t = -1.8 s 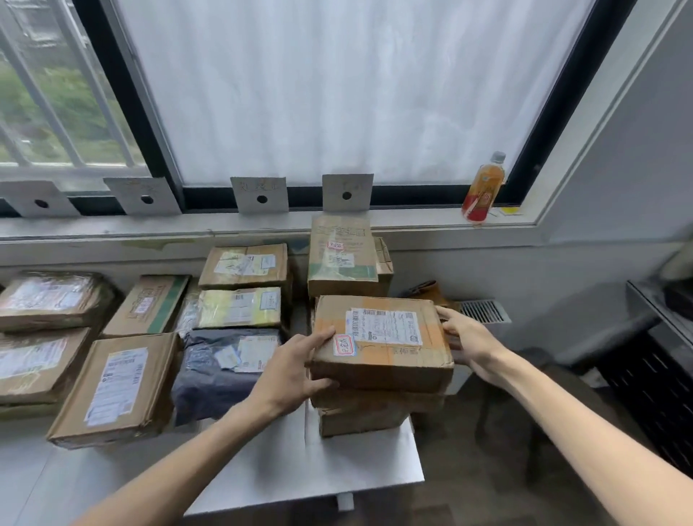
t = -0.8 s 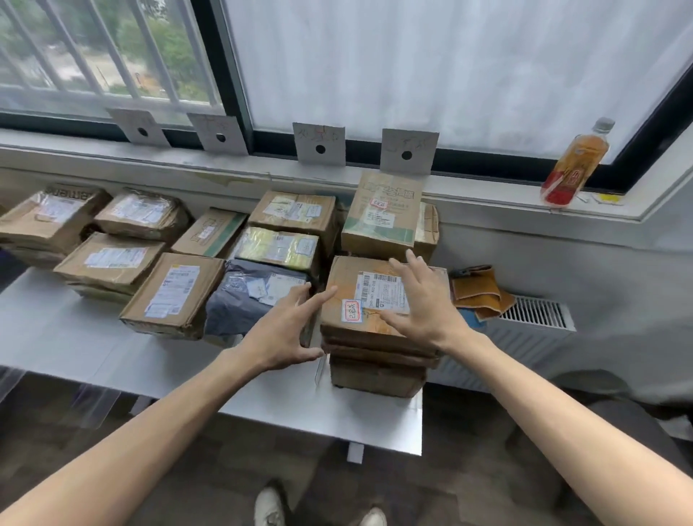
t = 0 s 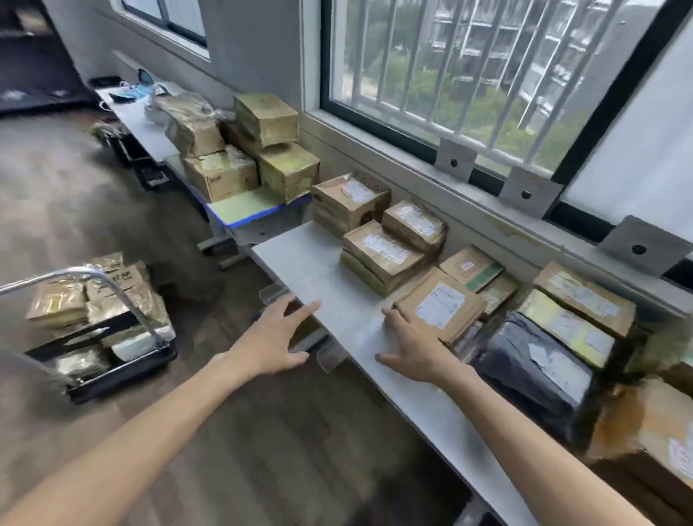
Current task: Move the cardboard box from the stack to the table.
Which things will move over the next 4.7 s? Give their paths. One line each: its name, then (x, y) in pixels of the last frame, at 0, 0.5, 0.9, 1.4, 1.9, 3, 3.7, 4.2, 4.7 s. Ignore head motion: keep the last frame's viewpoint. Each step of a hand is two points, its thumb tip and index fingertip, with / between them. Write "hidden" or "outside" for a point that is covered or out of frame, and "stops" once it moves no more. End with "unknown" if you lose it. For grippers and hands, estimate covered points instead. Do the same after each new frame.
cardboard box printed 'kemeng': (350, 202) (350, 202) (350, 202) (350, 202) (350, 202) (328, 218) (317, 208) (342, 181) (374, 197)
left hand: (309, 354)/(317, 300) (245, 313)/(252, 267) (273, 250)/(287, 217) (300, 227)/(318, 202) (298, 203)/(318, 185) (286, 196)/(305, 189) (290, 212)/(299, 179) (306, 177)/(319, 143) (328, 182)/(351, 147)
right hand: (373, 354)/(384, 309) (308, 309)/(318, 275) (317, 260)/(333, 239) (326, 241)/(348, 230) (314, 216)/(336, 211) (297, 212)/(316, 204) (324, 210)/(336, 187) (331, 174)/(350, 166) (354, 188)/(378, 181)

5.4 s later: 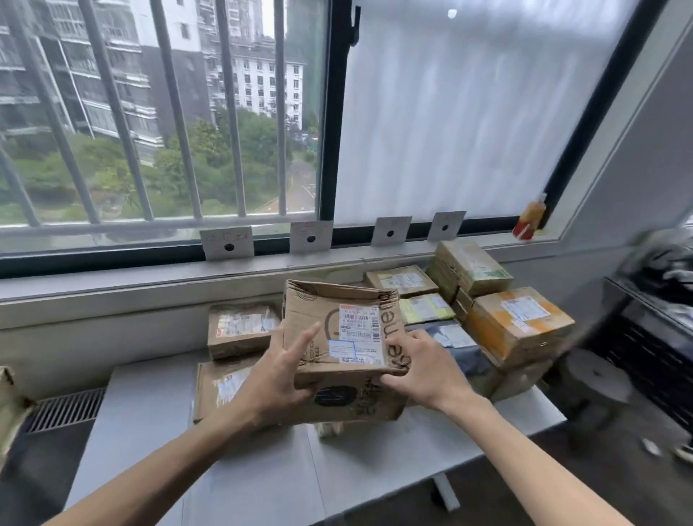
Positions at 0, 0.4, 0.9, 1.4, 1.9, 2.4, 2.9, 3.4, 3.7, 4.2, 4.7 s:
cardboard box printed 'kemeng': (344, 347) (400, 314) (493, 312) (595, 374) (589, 417) (619, 455) (655, 409) (596, 255) (556, 270) (548, 282) (555, 287)
left hand: (319, 389)/(321, 320) (376, 346)/(378, 282) (474, 336)/(481, 274) (601, 408)/(598, 343) (596, 447)/(580, 393) (636, 490)/(611, 430) outside/(667, 392) (639, 283)/(626, 230) (581, 292)/(571, 253) (571, 300)/(561, 266) (579, 303)/(570, 269)
right hand: (377, 378)/(384, 340) (427, 341)/(438, 311) (531, 342)/(540, 315) (671, 412)/(662, 376) (652, 451)/(643, 425) (688, 493)/(668, 466) outside (680, 269)/(666, 247) (621, 279)/(610, 263) (606, 288)/(595, 271) (612, 291)/(599, 275)

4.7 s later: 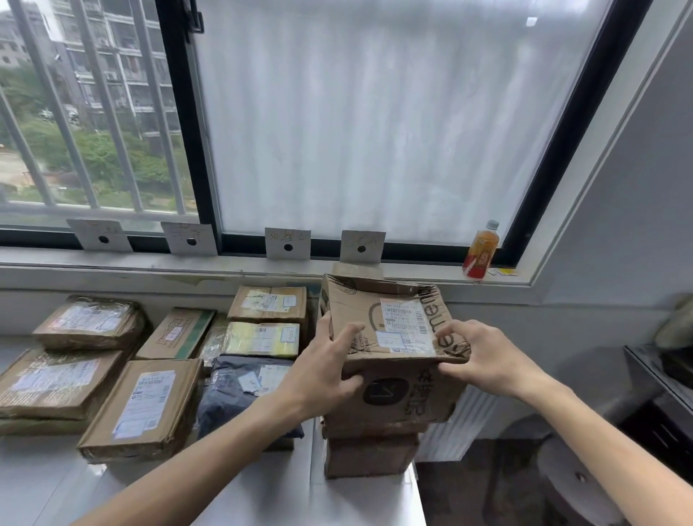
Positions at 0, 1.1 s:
right hand: (437, 368)/(435, 339) (437, 366)/(437, 323)

